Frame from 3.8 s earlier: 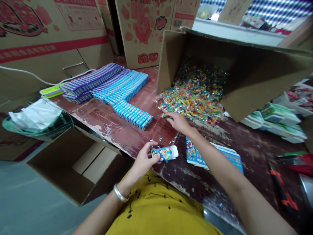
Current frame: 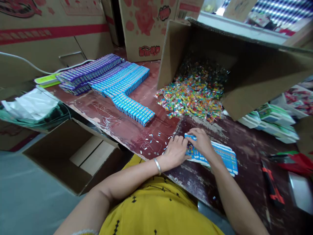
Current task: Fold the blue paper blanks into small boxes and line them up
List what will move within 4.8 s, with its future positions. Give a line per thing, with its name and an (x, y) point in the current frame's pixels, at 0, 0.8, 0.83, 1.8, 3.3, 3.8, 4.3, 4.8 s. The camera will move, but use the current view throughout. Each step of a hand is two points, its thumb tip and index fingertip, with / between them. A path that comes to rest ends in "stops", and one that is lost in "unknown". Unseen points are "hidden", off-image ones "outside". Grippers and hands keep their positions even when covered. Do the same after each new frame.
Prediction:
small blue paper box: (190, 146) (191, 145) (191, 145) (174, 146) (170, 147) (170, 147) (172, 147) (163, 136)
wrapped candy: hidden hidden hidden hidden hidden hidden (170, 115) (181, 114)
left hand: (191, 158)/(187, 144) (190, 158)/(186, 143) (191, 158)/(186, 142) (178, 150)/(180, 150) (170, 145)/(166, 132) (169, 146)/(170, 130) (169, 142)/(162, 138) (164, 141)/(162, 138)
right hand: (187, 137)/(186, 133) (192, 133)/(193, 133) (193, 133)/(194, 134) (180, 144)/(181, 138) (173, 136)/(175, 136) (173, 133)/(176, 136) (173, 120)/(171, 116) (181, 110)/(180, 110)

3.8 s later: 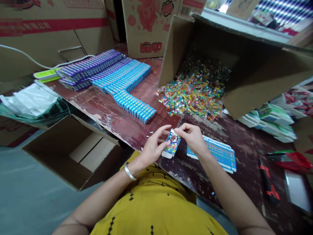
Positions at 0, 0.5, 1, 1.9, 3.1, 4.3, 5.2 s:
small blue paper box: (172, 144) (173, 144) (164, 133) (170, 139) (168, 140) (153, 117) (153, 117)
small blue paper box: hidden (191, 144) (191, 144) hidden hidden (193, 144) (183, 141)
wrapped candy: hidden (171, 113) (183, 112) hidden hidden hidden hidden
left hand: (170, 143)/(172, 127) (171, 139)/(164, 135) (165, 138)/(163, 135) (174, 143)/(170, 130) (170, 140)/(167, 127) (192, 153)/(189, 133) (187, 148)/(189, 137)
right hand: (175, 130)/(177, 133) (174, 118)/(172, 114) (182, 108)/(182, 108) (174, 133)/(173, 128) (170, 136)/(170, 130) (192, 134)/(190, 131) (189, 143)/(186, 135)

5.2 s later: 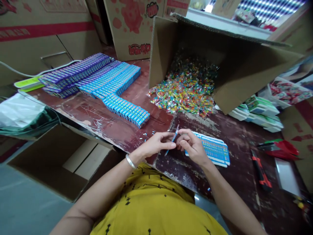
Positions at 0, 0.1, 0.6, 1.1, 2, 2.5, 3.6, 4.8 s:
small blue paper box: (172, 141) (170, 146) (169, 137) (170, 144) (168, 145) (166, 149) (157, 136) (162, 134)
left hand: (178, 147)/(181, 136) (175, 151)/(180, 142) (170, 138)/(167, 132) (170, 143)/(171, 134) (168, 143)/(165, 133) (166, 142)/(166, 135) (156, 139)/(156, 138) (162, 137)/(157, 124)
right hand: (180, 142)/(177, 134) (177, 147)/(176, 143) (174, 135)/(174, 139) (174, 136)/(173, 133) (169, 134)/(173, 135) (170, 137)/(169, 137) (166, 121)/(168, 118) (165, 129)/(164, 122)

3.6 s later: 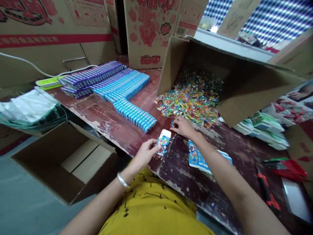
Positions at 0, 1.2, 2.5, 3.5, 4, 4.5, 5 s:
small blue paper box: (163, 142) (169, 141) (165, 148) (154, 126) stops
small blue paper box: (193, 153) (193, 153) (193, 153) (193, 153) (196, 150) (190, 145) (178, 159)
left hand: (163, 146)/(162, 145) (170, 144)/(165, 130) (165, 146)/(165, 138) (171, 158)/(173, 156) (199, 189)/(199, 174) (187, 156)/(185, 138) (179, 160)/(182, 157)
right hand: (171, 128)/(174, 126) (173, 136)/(171, 130) (165, 159)/(165, 139) (174, 131)/(177, 122) (193, 141)/(192, 139) (190, 137)/(187, 139) (179, 160)/(178, 160)

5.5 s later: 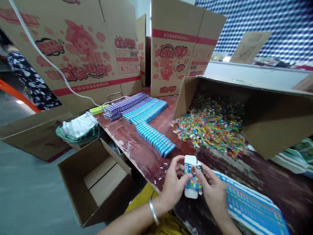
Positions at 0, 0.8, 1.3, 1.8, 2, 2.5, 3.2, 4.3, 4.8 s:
small blue paper box: (192, 177) (190, 187) (189, 181) (187, 180) (188, 179) (188, 178) (180, 166) (188, 180) (187, 180)
wrapped candy: hidden hidden hidden hidden hidden (196, 144) (193, 163) hidden hidden
left hand: (193, 176)/(188, 161) (191, 182)/(189, 170) (188, 181)/(188, 168) (186, 175)/(187, 165) (186, 175)/(185, 165) (186, 183)/(184, 172) (176, 170)/(178, 163) (191, 181)/(189, 170) (189, 178)/(181, 164)
right hand: (196, 173)/(196, 165) (194, 172)/(197, 168) (191, 168)/(193, 172) (185, 195)/(187, 166) (187, 190)/(186, 165) (197, 144)/(199, 146) (199, 165)/(199, 166) (192, 173)/(191, 172) (189, 168)/(192, 168)

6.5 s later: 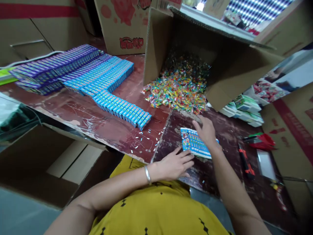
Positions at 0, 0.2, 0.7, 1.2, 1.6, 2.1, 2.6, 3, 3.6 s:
small blue paper box: (186, 139) (186, 139) (176, 131) (172, 134) (169, 134) (174, 135) (173, 139) (174, 141) (169, 137)
stack of flat blue paper blanks: (199, 144) (201, 143) (190, 136) (189, 136) (196, 135) stops
left hand: (190, 177)/(193, 165) (199, 178)/(204, 163) (187, 166)/(195, 153) (175, 174)/(179, 149) (174, 173)/(176, 150) (173, 150)/(168, 131) (171, 142)/(174, 130) (170, 151)/(175, 138) (168, 138)/(161, 125)
right hand: (195, 123)/(196, 117) (214, 137)/(219, 130) (198, 133)/(200, 127) (191, 130)/(193, 124) (170, 126)/(169, 121) (178, 125)/(179, 128) (177, 140)/(173, 129) (175, 149)/(172, 144) (171, 133)/(171, 128)

